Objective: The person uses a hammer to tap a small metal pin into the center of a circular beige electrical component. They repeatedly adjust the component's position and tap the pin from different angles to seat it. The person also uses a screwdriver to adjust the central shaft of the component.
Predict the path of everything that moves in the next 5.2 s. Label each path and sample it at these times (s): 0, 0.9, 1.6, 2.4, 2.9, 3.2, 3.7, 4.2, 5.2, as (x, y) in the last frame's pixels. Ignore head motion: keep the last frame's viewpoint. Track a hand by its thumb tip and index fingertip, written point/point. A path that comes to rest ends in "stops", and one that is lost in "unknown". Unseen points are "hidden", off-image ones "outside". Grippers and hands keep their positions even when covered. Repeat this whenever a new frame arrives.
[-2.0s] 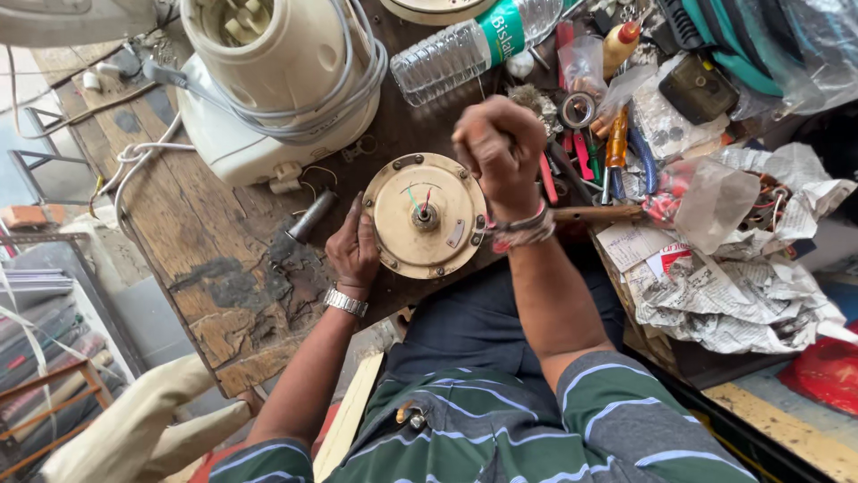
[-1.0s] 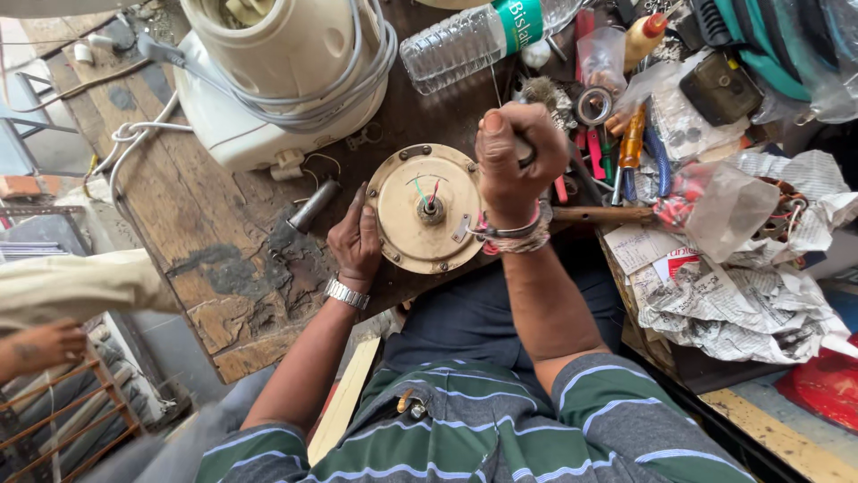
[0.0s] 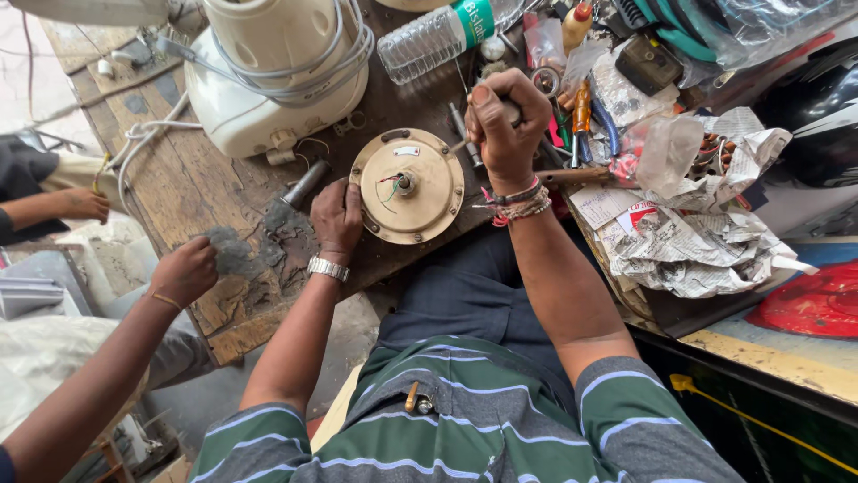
round beige fan motor: (406, 186) (409, 187) (405, 188) (406, 184) (405, 186) (405, 188) (402, 189) (400, 188) (394, 200)
black-handled screwdriver: (485, 130) (459, 122) (451, 112) (464, 106) (464, 88) (467, 101) (472, 115) (558, 142) (531, 125)
left hand: (353, 185)/(351, 180) (355, 185)/(349, 170) (352, 185)/(348, 164) (352, 184)/(346, 164) (351, 182)/(347, 162) (352, 185)/(348, 165) (348, 187)/(346, 168) (347, 185)/(342, 172) (387, 150)/(414, 149)
right hand: (482, 89)/(480, 103) (458, 86)/(446, 90) (433, 71)/(429, 82) (444, 68)/(448, 81) (458, 101)/(442, 108) (437, 82)/(441, 91) (462, 76)/(470, 86) (568, 163)/(582, 153) (424, 253)/(443, 215)

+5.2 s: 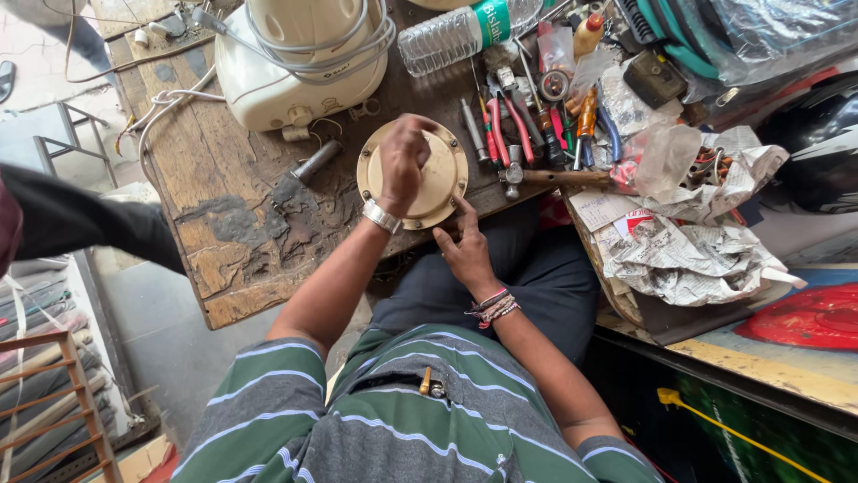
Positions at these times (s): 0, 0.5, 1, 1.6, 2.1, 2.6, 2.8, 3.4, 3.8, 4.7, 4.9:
round beige fan motor: (413, 173) (414, 173) (420, 171) (418, 172) (438, 177) (416, 139) (418, 137) (404, 136) (400, 138) (393, 146) (394, 147)
ball-peen hammer with wooden handle: (552, 177) (552, 177) (550, 172) (536, 189) (518, 220) (511, 205) (497, 189) (530, 115) (489, 133) (486, 134) (475, 149)
left hand: (412, 120)/(436, 125) (363, 134)/(367, 128) (431, 156)/(404, 122) (428, 232)/(404, 165) (440, 226)/(420, 153) (432, 139)/(388, 76) (430, 119)/(376, 74) (387, 98)/(357, 76) (390, 102)/(354, 76) (374, 123)/(343, 87) (377, 125)/(343, 94)
right hand: (436, 230)/(457, 196) (439, 232)/(451, 197) (558, 191)/(556, 166) (552, 198)/(549, 183) (512, 238)/(520, 212) (501, 216)/(500, 208) (491, 193)/(489, 197) (530, 127)/(511, 124) (485, 146)/(477, 152) (483, 152)/(466, 155) (456, 190)/(452, 190)

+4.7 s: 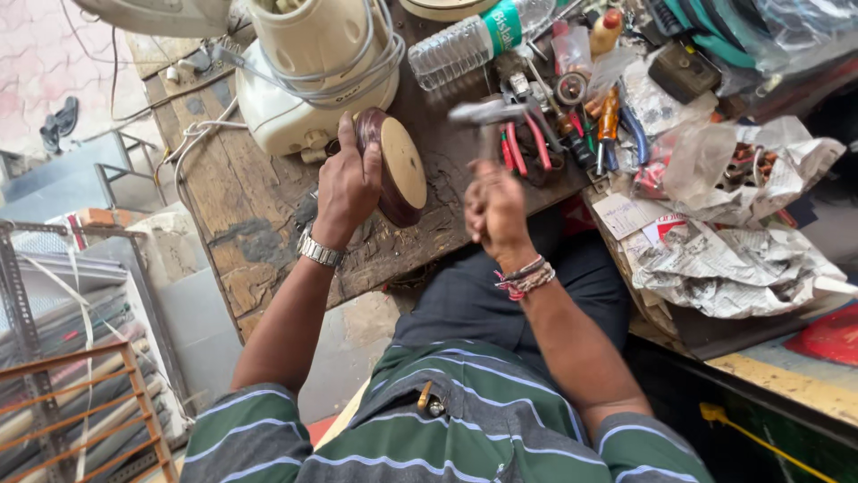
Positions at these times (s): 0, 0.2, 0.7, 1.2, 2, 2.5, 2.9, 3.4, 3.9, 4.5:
round beige fan motor: (394, 166) (396, 167) (392, 169) (400, 164) (456, 205) (429, 179) stops
ball-peen hammer with wooden handle: (488, 150) (469, 171) (467, 183) (474, 195) (552, 213) (529, 165) (525, 173) stops
left hand: (373, 145)/(342, 111) (376, 147)/(342, 118) (364, 146)/(333, 126) (391, 153)/(360, 114) (483, 260)/(512, 227) (447, 212)/(438, 192) (433, 147)/(437, 131) (432, 163)/(435, 140) (426, 175)/(437, 131) (444, 194)/(404, 141)
right hand: (487, 167)/(471, 170) (456, 212)/(453, 211) (474, 196)/(469, 208) (465, 214)/(466, 218) (544, 228)/(561, 200) (533, 187)/(541, 153) (434, 229)/(476, 180) (435, 227)/(476, 177) (433, 226)/(475, 175) (512, 187)/(533, 158)

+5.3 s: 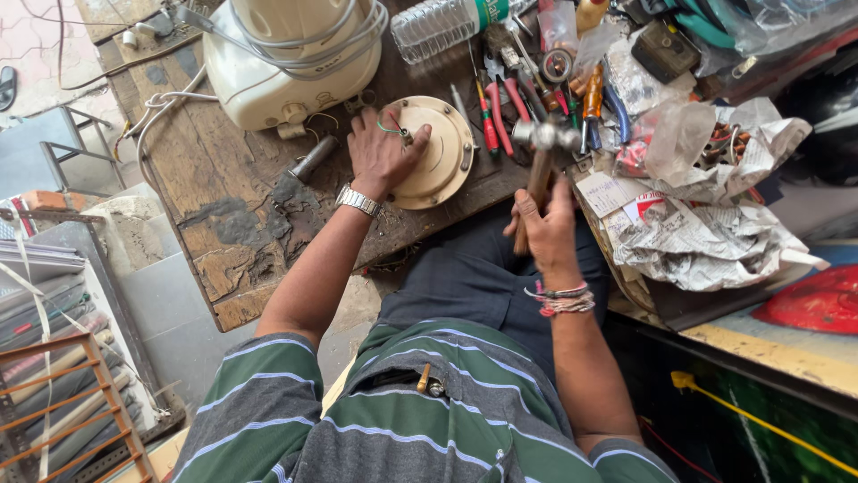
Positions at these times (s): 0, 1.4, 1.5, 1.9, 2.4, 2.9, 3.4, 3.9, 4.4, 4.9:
left hand: (427, 133)/(396, 112) (442, 143)/(394, 114) (445, 154)/(400, 110) (427, 126)/(430, 152) (433, 145)/(437, 145) (422, 146)/(433, 138) (421, 169)/(417, 139) (419, 163)/(421, 142) stops
right hand: (521, 196)/(538, 167) (529, 207)/(538, 175) (520, 201)/(531, 169) (414, 226)/(431, 166) (425, 216)/(437, 161) (427, 221)/(436, 165) (426, 226)/(432, 165) stops

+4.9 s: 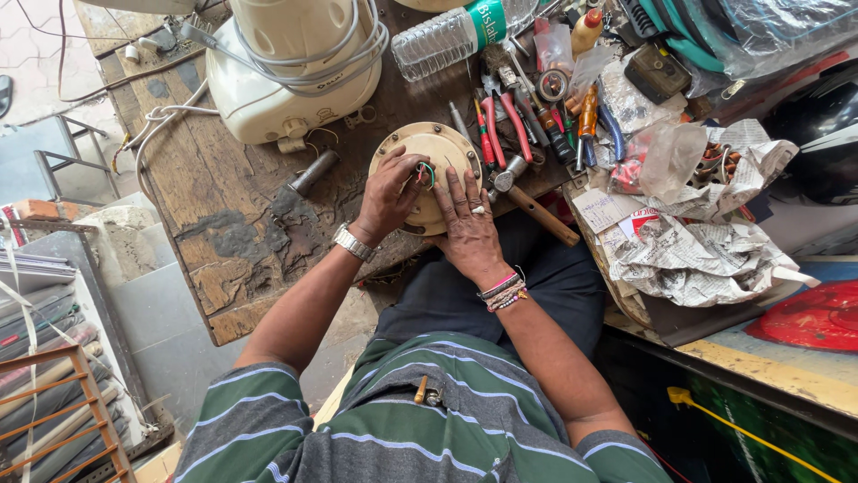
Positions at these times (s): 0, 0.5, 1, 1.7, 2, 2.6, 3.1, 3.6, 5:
ball-peen hammer with wooden handle: (536, 209) (536, 209) (536, 209) (537, 221) (561, 227) (516, 234) (532, 216) stops
left hand: (424, 177)/(426, 163) (429, 178)/(427, 162) (437, 181)/(413, 127) (437, 152)/(424, 126) (438, 145)/(421, 120) (434, 148)/(413, 120) (436, 149)/(421, 124) (433, 132)/(436, 158) (423, 175)/(412, 112)
right hand: (430, 242)/(437, 184) (431, 242)/(437, 183) (523, 230)/(541, 195) (528, 223)/(527, 226) (531, 220)/(520, 223) (502, 246)/(515, 232) (471, 231)/(485, 200) (430, 225)/(413, 195) (484, 221)/(490, 191)

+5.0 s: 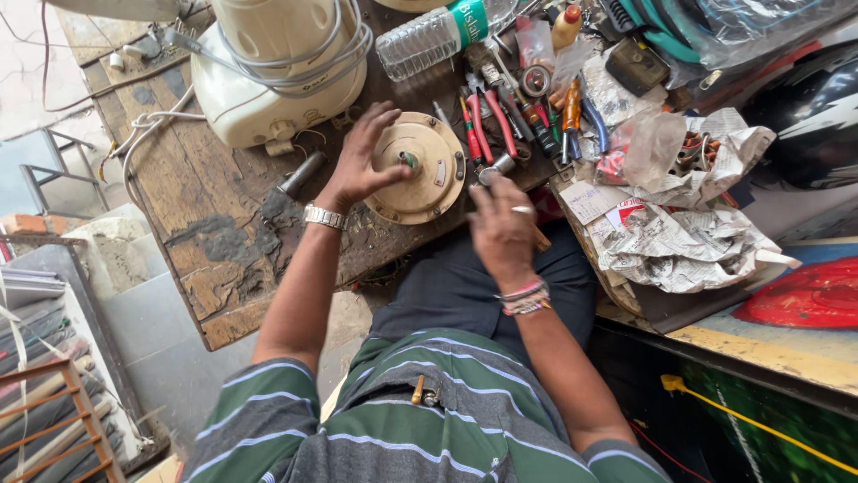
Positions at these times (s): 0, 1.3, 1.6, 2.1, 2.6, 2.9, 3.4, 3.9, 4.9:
ball-peen hammer with wooden handle: (516, 208) (544, 216) (513, 216) (520, 216) stops
black-handled screwdriver: (531, 114) (531, 114) (531, 114) (531, 114) (531, 114) (531, 114) (531, 114) (531, 114) (486, 110)
left hand: (410, 175)/(396, 113) (418, 161)/(398, 128) (417, 165)/(398, 129) (424, 163)/(409, 136) (417, 145)/(419, 173) (410, 148)/(424, 146) (432, 168)/(399, 125) (418, 159)/(401, 127) (418, 158)/(405, 127)
right hand: (472, 219)/(477, 188) (530, 218)/(516, 218) (504, 229)/(506, 225) (449, 236)/(463, 197) (421, 234)/(406, 188) (422, 234)/(414, 185) (503, 147)/(507, 131) (535, 132)/(544, 111) (490, 108)/(501, 60)

